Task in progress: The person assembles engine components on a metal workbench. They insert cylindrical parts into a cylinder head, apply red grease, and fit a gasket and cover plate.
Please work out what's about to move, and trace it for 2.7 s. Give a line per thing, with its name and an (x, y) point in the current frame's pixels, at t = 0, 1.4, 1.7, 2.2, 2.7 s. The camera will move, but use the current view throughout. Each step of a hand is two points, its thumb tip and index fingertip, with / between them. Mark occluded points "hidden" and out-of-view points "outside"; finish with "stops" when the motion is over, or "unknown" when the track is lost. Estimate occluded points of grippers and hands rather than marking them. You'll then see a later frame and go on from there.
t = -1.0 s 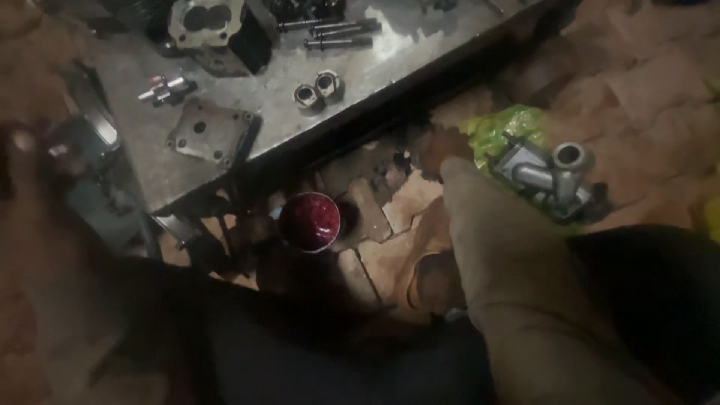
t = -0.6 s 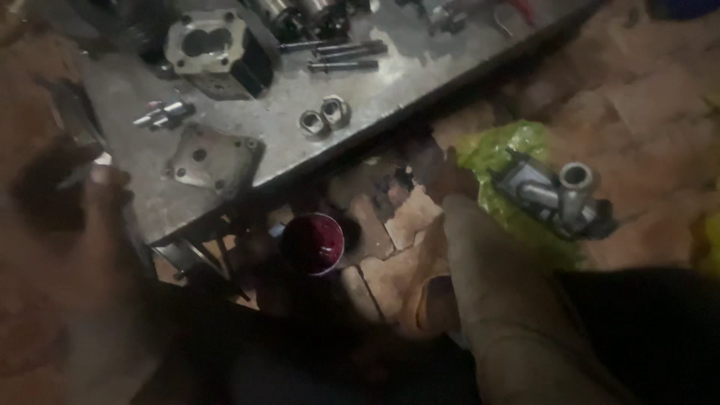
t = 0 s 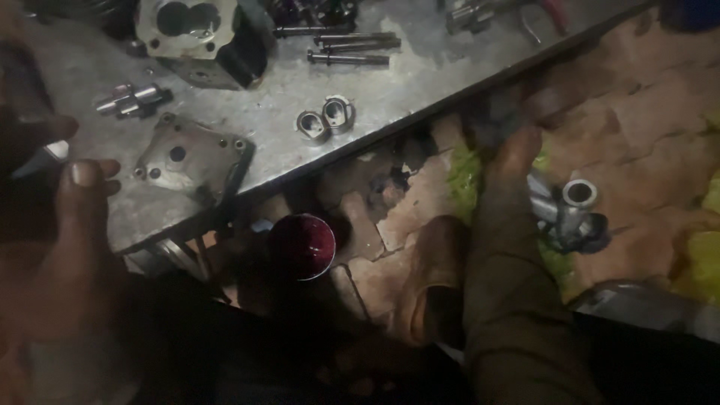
metal pump housing with figure-eight bore: (200, 39) (200, 39) outside outside (170, 4)
left hand: (75, 179)/(66, 161) (204, 308)/(111, 300) (151, 319)/(137, 312) (152, 327)/(145, 313) (105, 342)/outside
right hand: (491, 140)/(521, 128) (174, 29)/outside (161, 41)/outside outside (134, 13)/outside

